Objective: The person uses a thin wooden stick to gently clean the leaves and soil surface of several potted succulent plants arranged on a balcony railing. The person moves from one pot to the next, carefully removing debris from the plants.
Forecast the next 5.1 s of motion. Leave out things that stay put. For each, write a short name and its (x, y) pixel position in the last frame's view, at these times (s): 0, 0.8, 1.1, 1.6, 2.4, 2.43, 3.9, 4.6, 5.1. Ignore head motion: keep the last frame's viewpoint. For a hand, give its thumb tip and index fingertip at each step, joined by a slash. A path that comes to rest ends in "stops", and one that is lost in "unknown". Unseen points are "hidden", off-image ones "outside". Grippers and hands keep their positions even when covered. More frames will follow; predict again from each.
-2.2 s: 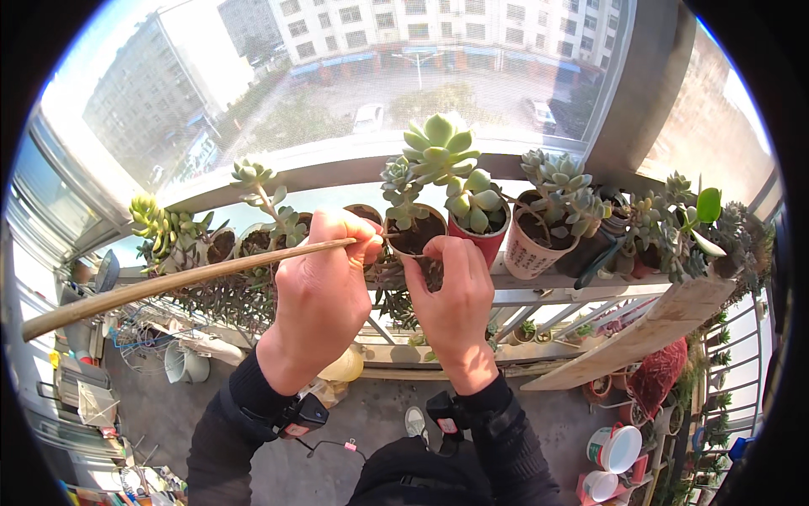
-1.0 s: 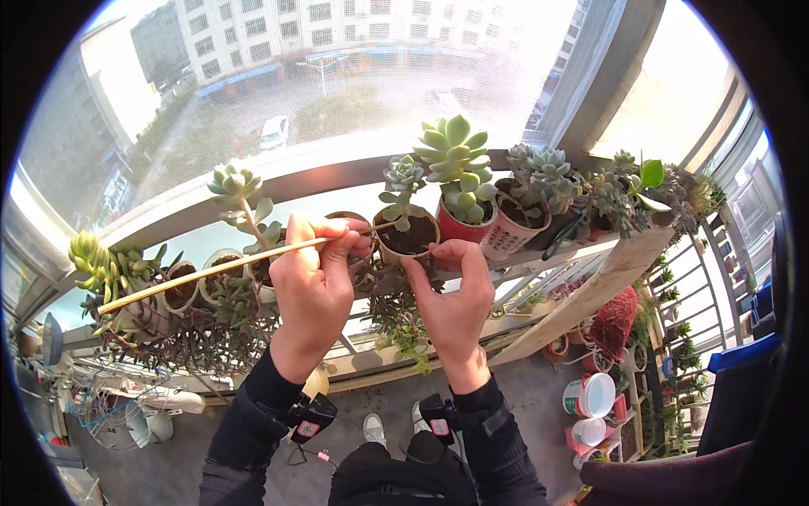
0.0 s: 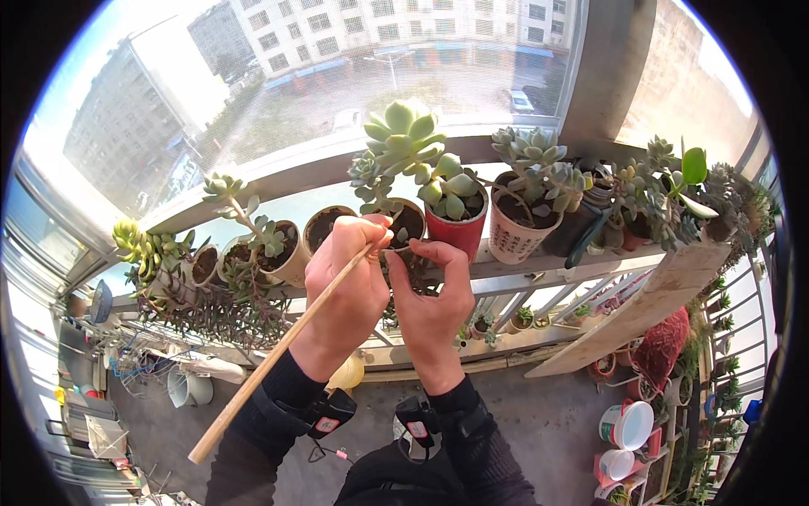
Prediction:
thin wooden stick: (298, 328) (298, 312) (246, 242) (254, 296) (246, 298) (243, 297) (229, 267) (269, 342) (303, 350)
left hand: (376, 231)/(373, 235) (380, 224)/(380, 225) (377, 221)/(374, 219) (390, 229)/(387, 228) (359, 237)/(359, 238) (354, 239)/(354, 240) (341, 236)/(328, 240) (362, 263)/(353, 259) (366, 256)/(360, 254)
right hand: (392, 257)/(421, 247) (396, 256)/(425, 247) (396, 256)/(425, 246) (395, 256)/(425, 246) (398, 254)/(427, 243) (399, 254)/(427, 243) (411, 263)/(440, 240) (407, 263)/(436, 241) unknown

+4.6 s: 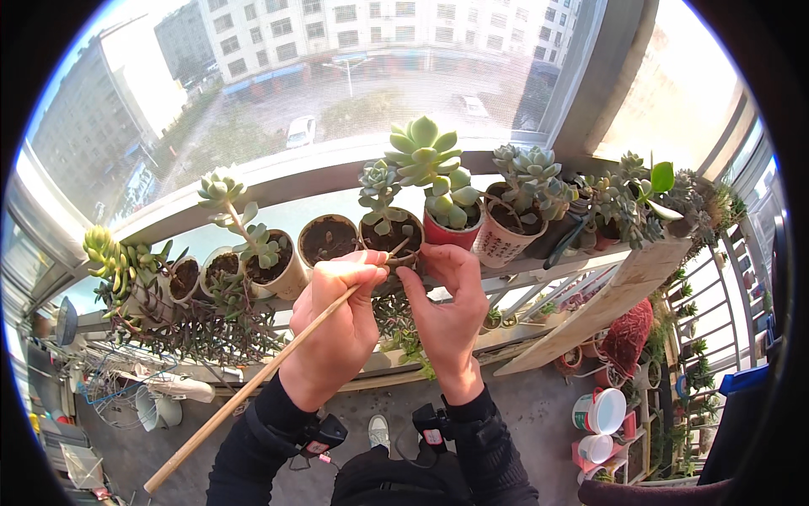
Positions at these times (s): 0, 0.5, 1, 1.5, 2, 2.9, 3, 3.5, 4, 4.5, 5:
thin wooden stick: (278, 359) (315, 364) (312, 358) (343, 373) (265, 364) (235, 321) (225, 305) (205, 285) (217, 252) (196, 323) (247, 392)
left hand: (370, 272)/(363, 268) (374, 265)/(370, 264) (368, 253)/(379, 248) (384, 285)/(388, 286) (339, 280)/(335, 279) (334, 261)/(325, 265) (322, 257)/(314, 261) (300, 251)/(291, 256) (317, 241)/(306, 242) (285, 302)/(263, 298) (329, 393)/(318, 389)

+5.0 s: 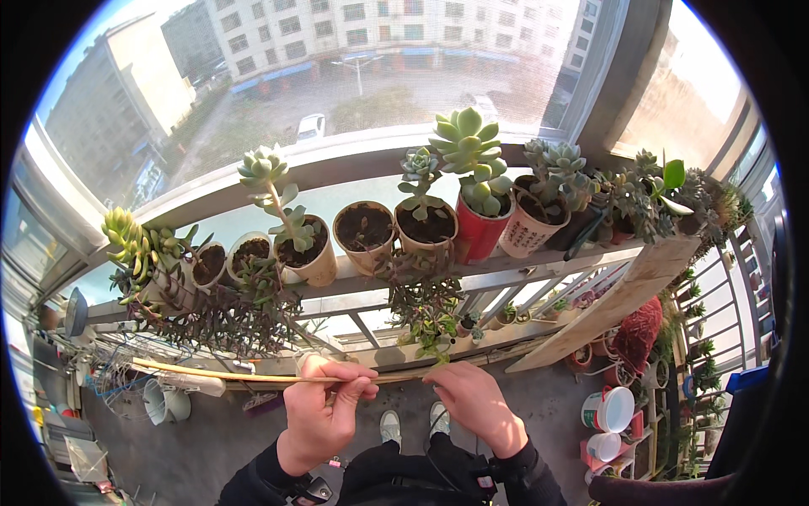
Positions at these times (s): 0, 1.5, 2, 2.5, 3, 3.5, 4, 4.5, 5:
thin wooden stick: (276, 378) (218, 406) (254, 419) (157, 297) (151, 292) (155, 287) (159, 296) (166, 304) (190, 387)
left hand: (361, 379)/(350, 374) (291, 383)/(275, 383) (311, 390)/(286, 389) (218, 260)/(205, 263) (211, 263)/(195, 264) (226, 265)/(209, 263) (219, 274)/(202, 273) (212, 284)/(199, 284) (225, 376)/(206, 370)
right hand: (430, 388)/(432, 382) (333, 287)/(330, 274) (405, 320)/(404, 306) (309, 279)/(302, 264) (316, 279)/(308, 265) (318, 279)/(317, 263) (313, 277)/(316, 260) (311, 276)/(313, 255) (380, 361)/(375, 347)

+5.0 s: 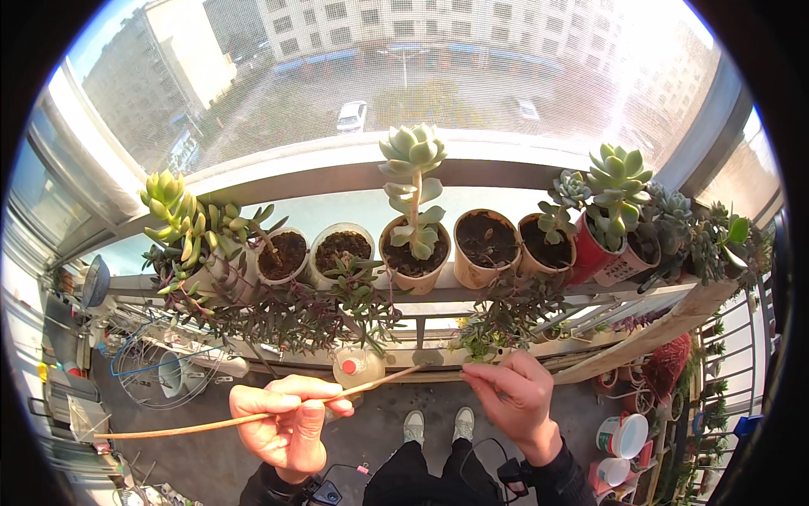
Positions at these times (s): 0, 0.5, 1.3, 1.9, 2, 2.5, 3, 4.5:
thin wooden stick: (263, 415) (222, 401) (188, 270) (308, 357) (466, 376) (651, 384) (624, 374) (635, 331)
left hand: (314, 403)/(285, 393) (246, 378)/(223, 380) (250, 250)/(237, 252) (309, 356)/(275, 354) (485, 359)/(436, 367) (637, 277)/(647, 275) (621, 263)/(635, 259) (625, 277)/(636, 267)
right hand: (467, 379)/(468, 366) (472, 387)/(466, 373) (478, 384)/(475, 371) (567, 340)/(574, 329) (590, 328)/(597, 317) (623, 298)/(634, 279) (601, 293)/(611, 249) (598, 287)/(605, 255)

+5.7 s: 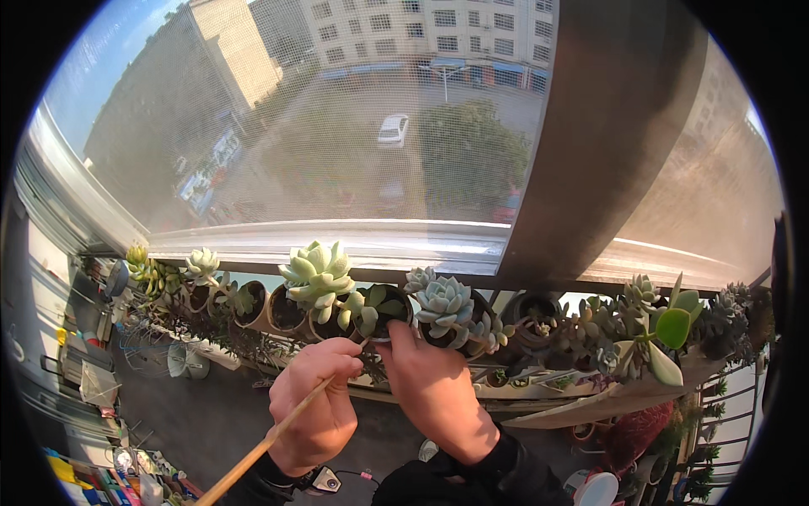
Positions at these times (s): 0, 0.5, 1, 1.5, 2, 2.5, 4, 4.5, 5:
thin wooden stick: (286, 424) (237, 404) (212, 426) (241, 427) (340, 435) (358, 429) (235, 454) (266, 442) (270, 457)
left hand: (345, 358)/(342, 361) (304, 364)/(289, 366) (266, 417)/(245, 412) (308, 388)/(283, 387) (360, 382)/(351, 382) (368, 383)/(368, 389) (294, 415)/(267, 413) (355, 357)/(347, 353) (300, 431)/(272, 430)
right hand: (380, 351)/(396, 346) (380, 346)/(388, 328) (381, 413)/(386, 402) (392, 362)/(395, 335) (390, 393)/(387, 364) (394, 377)/(393, 343) (408, 375)/(408, 354) (386, 355)/(397, 336) (369, 402)/(373, 358)

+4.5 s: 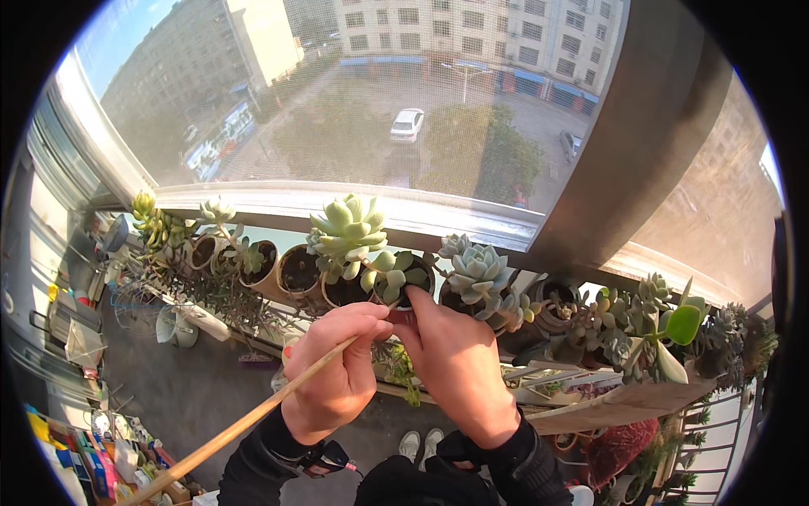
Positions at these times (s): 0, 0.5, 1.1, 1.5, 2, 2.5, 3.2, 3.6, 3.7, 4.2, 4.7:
thin wooden stick: (265, 407) (272, 423) (269, 405) (278, 403) (345, 415) (324, 412) (297, 420) (276, 415) (272, 410) (207, 452) (270, 400)
left hand: (374, 323)/(369, 315) (309, 397)/(278, 393) (329, 368)/(290, 367) (360, 328)/(364, 327) (376, 342)/(387, 346) (381, 333)/(381, 336) (371, 336)/(365, 333) (359, 333)/(355, 330) (355, 334)/(348, 332) (296, 430)/(279, 427) (299, 384)/(266, 383)
right hand: (399, 328)/(413, 310) (378, 376)/(389, 328) (393, 385)/(396, 373) (407, 349)/(417, 296) (414, 356)/(422, 295) (413, 356)/(422, 296) (383, 346)/(411, 298) (382, 337)/(410, 312) (380, 332)/(407, 306) (354, 439)/(357, 417) (366, 432)/(355, 426)

